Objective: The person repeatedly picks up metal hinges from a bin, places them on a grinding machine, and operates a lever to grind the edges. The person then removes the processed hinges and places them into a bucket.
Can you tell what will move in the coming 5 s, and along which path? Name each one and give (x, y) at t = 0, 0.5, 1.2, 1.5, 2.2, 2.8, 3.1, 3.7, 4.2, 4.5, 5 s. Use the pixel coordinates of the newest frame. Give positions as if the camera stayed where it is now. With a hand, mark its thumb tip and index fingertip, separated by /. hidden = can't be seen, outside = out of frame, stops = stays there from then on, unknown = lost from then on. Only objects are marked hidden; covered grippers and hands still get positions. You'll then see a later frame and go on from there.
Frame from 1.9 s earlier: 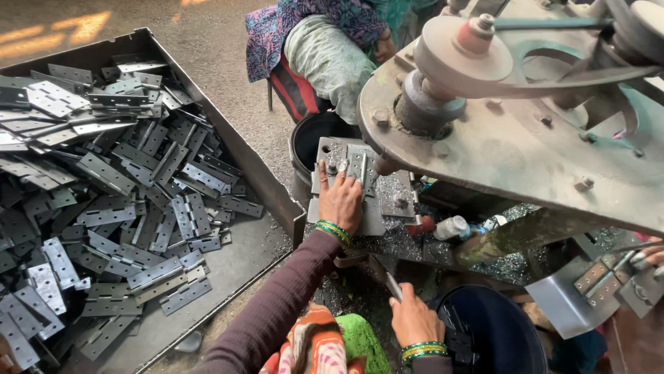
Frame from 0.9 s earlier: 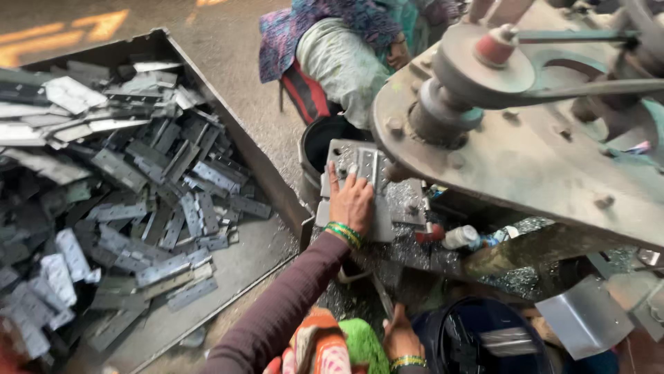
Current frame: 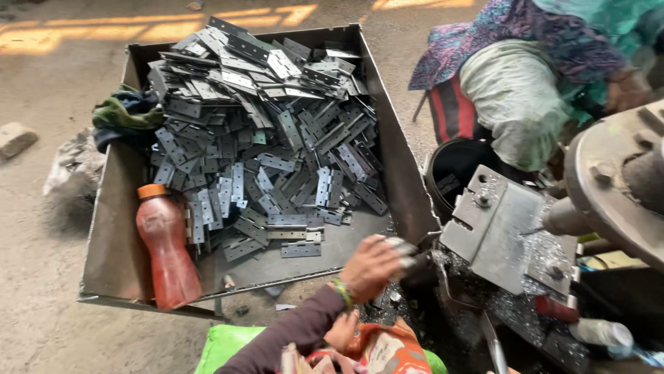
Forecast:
metal machine lever: (485, 355) (492, 352) (480, 353) (480, 353) (484, 358) (476, 356) (466, 352) (472, 351) (483, 351) (468, 355) (461, 354)
steel hinge: (287, 226) (284, 226) (460, 259) (493, 255) (499, 266) (505, 251) (503, 252) (508, 240) (507, 226) (510, 225) (513, 226)
left hand: (397, 272)/(409, 260) (292, 224)/(294, 213) (438, 267)/(431, 244) (479, 253)/(476, 230) (473, 291)/(484, 254) (481, 277)/(483, 246) (469, 270)/(480, 246) (478, 254)/(486, 241) (480, 244)/(487, 224) (480, 245)/(486, 232) (484, 246)/(489, 237)

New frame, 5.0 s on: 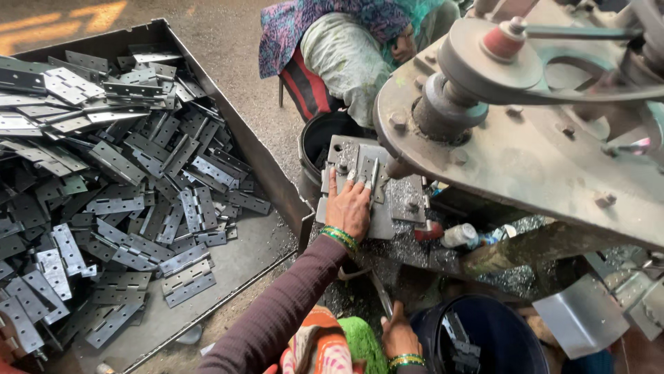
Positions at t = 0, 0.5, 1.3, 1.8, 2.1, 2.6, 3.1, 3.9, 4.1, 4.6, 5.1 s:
metal machine lever: (384, 296) (385, 293) (397, 293) (395, 287) (397, 289) (388, 295) (383, 296) (387, 297) (398, 290) (396, 293) (386, 298)
steel hinge: (372, 179) (372, 169) (376, 235) (378, 215) (370, 215) (370, 201) (370, 202) (372, 192) (371, 184) stops
left hand: (364, 202)/(366, 192) (363, 192)/(364, 184) (358, 248)/(372, 230) (382, 231)/(379, 215) (370, 234)/(363, 201) (374, 225)/(364, 192) (366, 228)/(363, 202) (361, 214)/(366, 192) (362, 205)/(365, 186) stops
right hand: (383, 317)/(394, 307) (388, 315)/(399, 305) (397, 307)/(406, 299) (396, 305)/(407, 294) (395, 303)/(406, 295) (388, 310)/(404, 300) (386, 310)/(399, 301) (389, 319)/(403, 305) (399, 306)/(408, 300) (397, 308)/(408, 301) (389, 319)/(400, 305)

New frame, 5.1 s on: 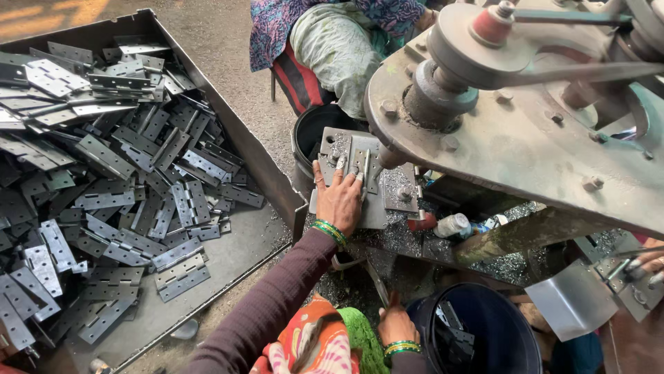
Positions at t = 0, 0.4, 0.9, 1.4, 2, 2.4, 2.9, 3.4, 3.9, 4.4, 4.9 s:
metal machine lever: (381, 289) (380, 286) (389, 289) (398, 275) (394, 275) (394, 282) (397, 280) (397, 280) (398, 283) (394, 289) (390, 291)
steel hinge: (177, 256) (177, 256) (177, 256) (177, 256) (183, 251) (175, 232) (187, 249) (185, 249) (192, 230) (271, 218) (356, 211)
left hand: (353, 195)/(355, 181) (359, 182)/(358, 174) (360, 197)/(362, 184) (309, 267)/(321, 250) (191, 253)/(185, 237) (193, 234)/(187, 228) (201, 256)/(194, 242) (190, 243)/(189, 233) (183, 237)/(184, 227) (253, 225)/(257, 204) (348, 197)/(344, 180)
right hand: (384, 310)/(394, 295) (382, 300)/(393, 290) (391, 304)/(404, 295) (381, 290)/(390, 269) (275, 346)/(265, 317) (264, 354)/(254, 324) (388, 287)/(398, 275) (392, 284)/(402, 274) (393, 289)/(402, 278) (393, 300)/(400, 290) (390, 305)/(398, 295)

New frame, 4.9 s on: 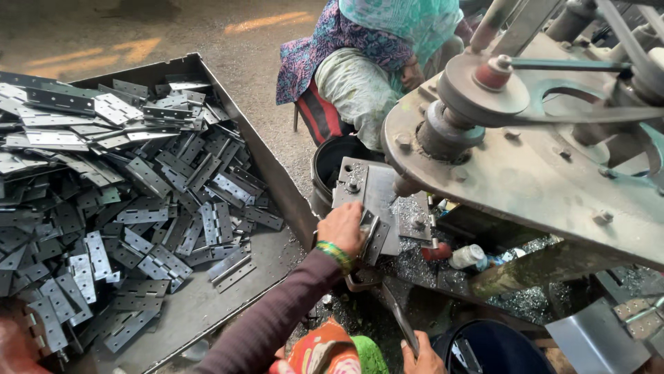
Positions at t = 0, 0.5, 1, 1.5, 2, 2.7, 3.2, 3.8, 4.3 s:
metal machine lever: (404, 324) (404, 307) (398, 313) (392, 318) (390, 316) (392, 318) (391, 319) (405, 309) (404, 308)
steel hinge: (370, 237) (380, 221) (379, 220) (377, 219) (380, 209) (381, 198) (381, 189) (384, 241) (402, 247)
left hand: (363, 224)/(359, 207) (379, 247)/(370, 216) (374, 246)/(369, 215) (365, 240)/(369, 215) (372, 230)/(373, 208) (370, 218)/(375, 204) (375, 207)/(376, 199) (381, 275)/(379, 239) (391, 254)/(396, 243)
right hand: (403, 339)/(412, 329) (405, 324)/(416, 312) (401, 332)/(413, 325) (389, 337)/(408, 319) (390, 337)/(404, 324) (390, 340)/(406, 323) (390, 340)/(405, 328) (405, 324)/(415, 315) (404, 325)/(414, 320)

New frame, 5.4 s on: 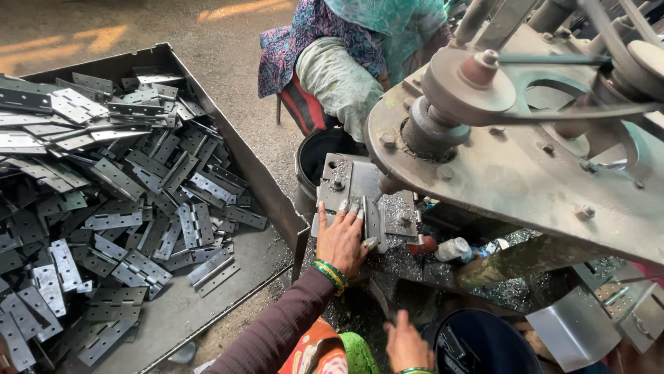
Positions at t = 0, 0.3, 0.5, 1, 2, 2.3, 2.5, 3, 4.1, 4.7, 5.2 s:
metal machine lever: (385, 306) (385, 306) (392, 303) (391, 302) (381, 310) (391, 301) (379, 309) (381, 306) (389, 302) (393, 311) (399, 296)
steel hinge: (364, 218) (366, 218) (365, 219) (365, 214) (367, 207) (366, 198) (367, 196) (366, 191) (365, 186) (368, 178) hidden
left hand: (367, 246)/(357, 216) (363, 242)/(359, 214) (361, 245)/(359, 215) (360, 233)/(359, 213) (356, 227)/(360, 207) (360, 217)/(361, 201) (359, 216)/(359, 198) (355, 208)/(358, 194) (355, 206)/(358, 195) (374, 211)/(367, 189) (285, 283)/(293, 262)
right hand: (388, 326)/(400, 317) (388, 328)/(399, 320) (394, 323)/(403, 314) (393, 322)/(403, 316) (381, 331)/(395, 315) (393, 322)/(403, 316) (379, 330)/(391, 320) (385, 330)/(397, 320) (390, 324)/(401, 316) (393, 330)/(404, 318) (403, 312)/(409, 300)

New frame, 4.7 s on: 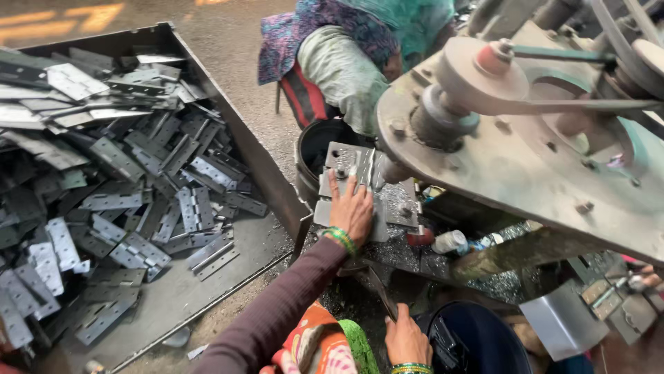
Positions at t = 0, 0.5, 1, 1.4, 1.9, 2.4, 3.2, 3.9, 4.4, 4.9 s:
metal machine lever: (388, 301) (394, 288) (396, 288) (391, 299) (385, 299) (380, 302) (374, 303) (383, 296) (376, 302) (374, 302)
steel hinge: (212, 256) (212, 256) (230, 255) (260, 237) (363, 226) (365, 204) (364, 206) (367, 195) (369, 187) (367, 175)
left hand: (374, 203)/(367, 180) (283, 270)/(291, 250) (232, 259)/(217, 245) (262, 251)/(254, 241) (355, 235)/(353, 216) (371, 219)/(361, 189) (359, 226)/(358, 202) (355, 211)/(360, 195) (358, 205)/(361, 188) (360, 192)/(362, 181)
right hand: (387, 320)/(398, 309) (397, 303)/(404, 291) (399, 303)/(406, 292) (392, 318)/(400, 307) (386, 315)/(396, 309) (382, 319)/(393, 315) (373, 320)/(386, 309) (384, 319)/(396, 311) (377, 321)/(389, 313) (371, 323)/(383, 311)

